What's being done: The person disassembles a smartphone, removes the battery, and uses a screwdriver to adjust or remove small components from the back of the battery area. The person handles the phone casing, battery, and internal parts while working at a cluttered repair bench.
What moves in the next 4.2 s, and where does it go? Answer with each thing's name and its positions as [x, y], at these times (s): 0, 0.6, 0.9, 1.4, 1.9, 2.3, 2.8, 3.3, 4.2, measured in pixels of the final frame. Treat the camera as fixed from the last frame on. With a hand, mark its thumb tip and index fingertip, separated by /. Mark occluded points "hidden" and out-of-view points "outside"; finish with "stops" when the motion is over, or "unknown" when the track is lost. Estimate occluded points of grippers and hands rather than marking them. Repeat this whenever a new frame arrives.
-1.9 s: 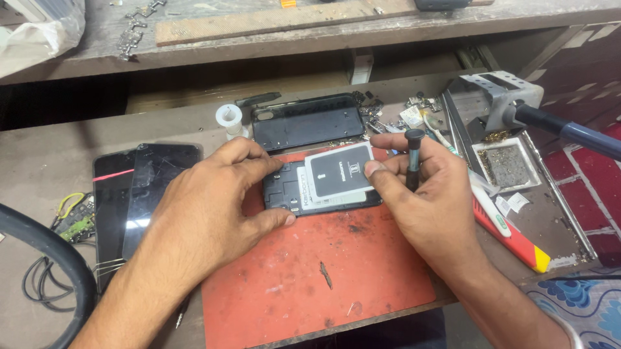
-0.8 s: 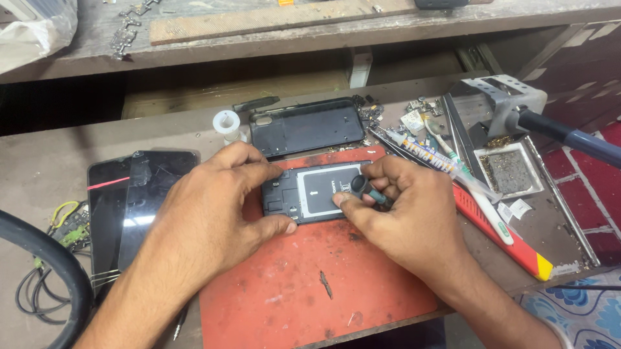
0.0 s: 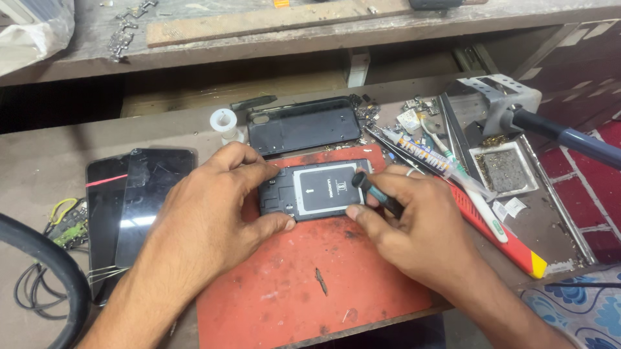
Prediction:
black and blue precision screwdriver: [378, 195] [389, 204] [387, 206] [386, 217] [364, 234] [371, 232] [467, 123] [477, 141] [457, 139]
left hand: [285, 226]/[279, 167] [289, 228]/[281, 170] [284, 227]/[279, 166] [287, 227]/[281, 173] [289, 227]/[282, 171] [290, 226]/[282, 169] [287, 157]/[292, 138] [327, 123]/[332, 122] [336, 162]/[338, 159]
right hand: [356, 214]/[373, 209] [358, 209]/[381, 216] [361, 211]/[384, 217] [370, 218]/[365, 200] [363, 230]/[361, 195] [373, 227]/[362, 196] [496, 82]/[419, 110] [501, 111]/[443, 126] [425, 148]/[444, 115]

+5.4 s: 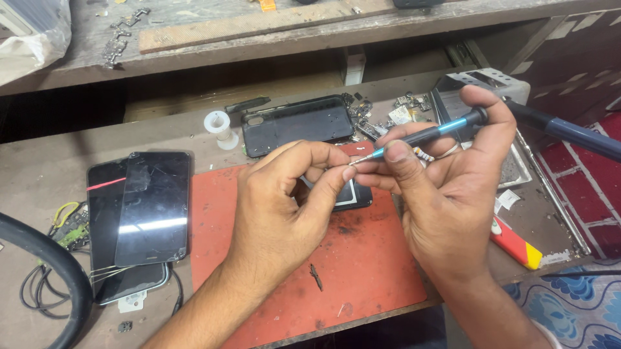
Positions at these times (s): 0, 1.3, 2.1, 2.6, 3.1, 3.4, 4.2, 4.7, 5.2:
black and blue precision screwdriver: [423, 137] [426, 125] [393, 117] [400, 117] [415, 113] [418, 114] [408, 129] [409, 131] [416, 132]
left hand: [346, 166]/[345, 165] [346, 211]/[330, 163] [349, 217]/[330, 163] [320, 156]/[330, 144] [336, 139]/[350, 147] [345, 149]/[341, 154] [331, 159]/[334, 155] [341, 162]/[342, 154] [343, 161]/[341, 156]
right hand: [399, 146]/[463, 91] [409, 128]/[457, 82] [369, 133]/[415, 71] [374, 131]/[421, 68] [390, 124]/[447, 67] [393, 123]/[451, 69] [392, 139]/[444, 84] [385, 142]/[441, 86] [382, 146]/[453, 86]

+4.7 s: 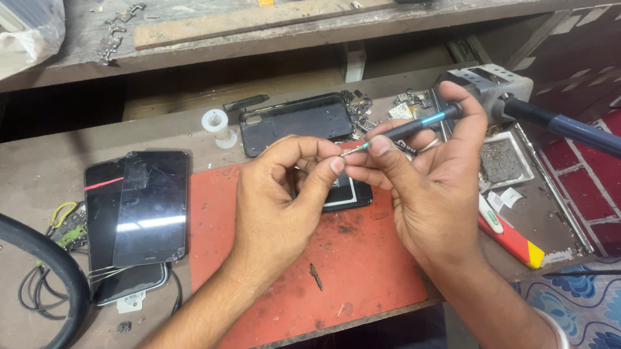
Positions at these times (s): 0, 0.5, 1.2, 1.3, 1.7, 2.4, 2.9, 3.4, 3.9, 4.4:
black and blue precision screwdriver: [407, 130] [413, 131] [408, 132] [412, 131] [427, 128] [474, 127] [506, 136] [456, 163] [457, 172] [449, 175]
left hand: [338, 161]/[340, 154] [340, 161]/[338, 155] [334, 161]/[334, 135] [327, 156]/[329, 133] [321, 178]/[335, 164] [342, 192]/[344, 186] [333, 180]/[336, 169] [381, 173]/[376, 171] [381, 181]/[377, 186] [370, 192]/[364, 186]
right hand: [382, 141]/[439, 84] [380, 145]/[451, 84] [392, 137]/[434, 94] [395, 134]/[442, 92] [404, 144]/[461, 80] [446, 141]/[519, 87] [469, 143]/[558, 89] [444, 166]/[487, 144] [444, 175]/[486, 149] [447, 173]/[469, 157]

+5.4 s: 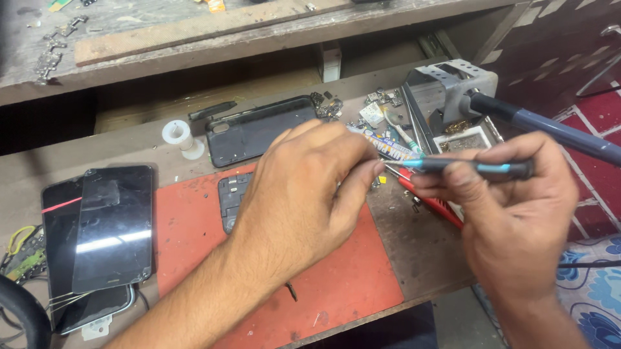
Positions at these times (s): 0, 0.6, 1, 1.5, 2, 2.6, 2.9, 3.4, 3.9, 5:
black and blue precision screwdriver: [461, 168] [390, 208] [394, 181] [383, 177] [384, 164] [386, 165] [385, 171] [399, 174] [422, 173] outside
left hand: [373, 169]/[366, 166] [319, 177]/[307, 179] [311, 181]/[312, 179] [302, 189]/[299, 187] [300, 176]/[297, 202] [302, 190]/[305, 179] [296, 202]/[297, 192] [297, 205]/[290, 200] [329, 152]/[315, 149] outside
right hand: [459, 163]/[484, 151] [377, 222]/[377, 194] [391, 179]/[371, 171] [366, 183]/[350, 169] [368, 171]/[353, 157] [377, 171]/[368, 157] [378, 174]/[372, 163] [383, 185]/[380, 167] [413, 177]/[397, 155] outside

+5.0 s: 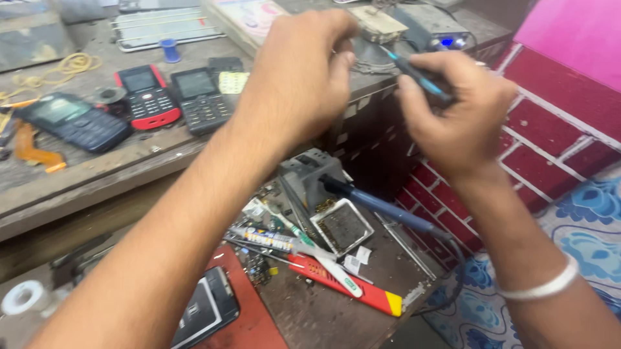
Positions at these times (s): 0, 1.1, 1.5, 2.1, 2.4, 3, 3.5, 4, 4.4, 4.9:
black and blue precision screwdriver: [417, 77] [385, 32] [385, 26] [398, 35] [389, 34] [388, 33] [390, 37] [391, 33] [393, 34] [385, 44]
left hand: [346, 50]/[354, 32] [342, 43]/[348, 3] [339, 47]/[342, 2] [335, 53]/[338, 8] stops
right hand: [407, 70]/[408, 60] [389, 38]/[392, 26] [386, 31]/[386, 24] [391, 34]/[393, 25] [386, 38]/[390, 26] [387, 39]/[388, 30] [389, 39]/[391, 28] [390, 39]/[394, 27] [389, 32]/[399, 43] [376, 39]/[388, 45]

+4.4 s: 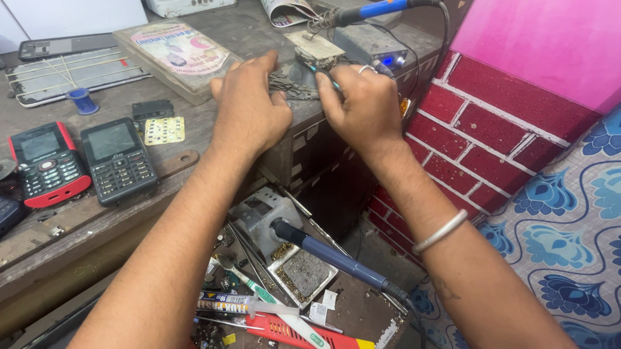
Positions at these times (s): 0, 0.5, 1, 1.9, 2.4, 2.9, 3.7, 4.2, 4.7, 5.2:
black and blue precision screwdriver: [326, 79] [320, 89] [321, 88] [325, 82] [336, 82] [286, 170] outside outside outside outside
left hand: [279, 98]/[271, 53] [279, 100]/[272, 55] [280, 102]/[270, 55] [279, 102]/[271, 56] [286, 79]/[286, 40] [244, 140]/[235, 131] outside outside outside outside
right hand: [322, 76]/[333, 86] [310, 84]/[323, 89] [311, 83]/[326, 90] [319, 79]/[325, 78] [322, 77]/[323, 70] [306, 128]/[297, 124] outside/[183, 300] outside/[193, 319] outside/[193, 319] outside/[195, 328]

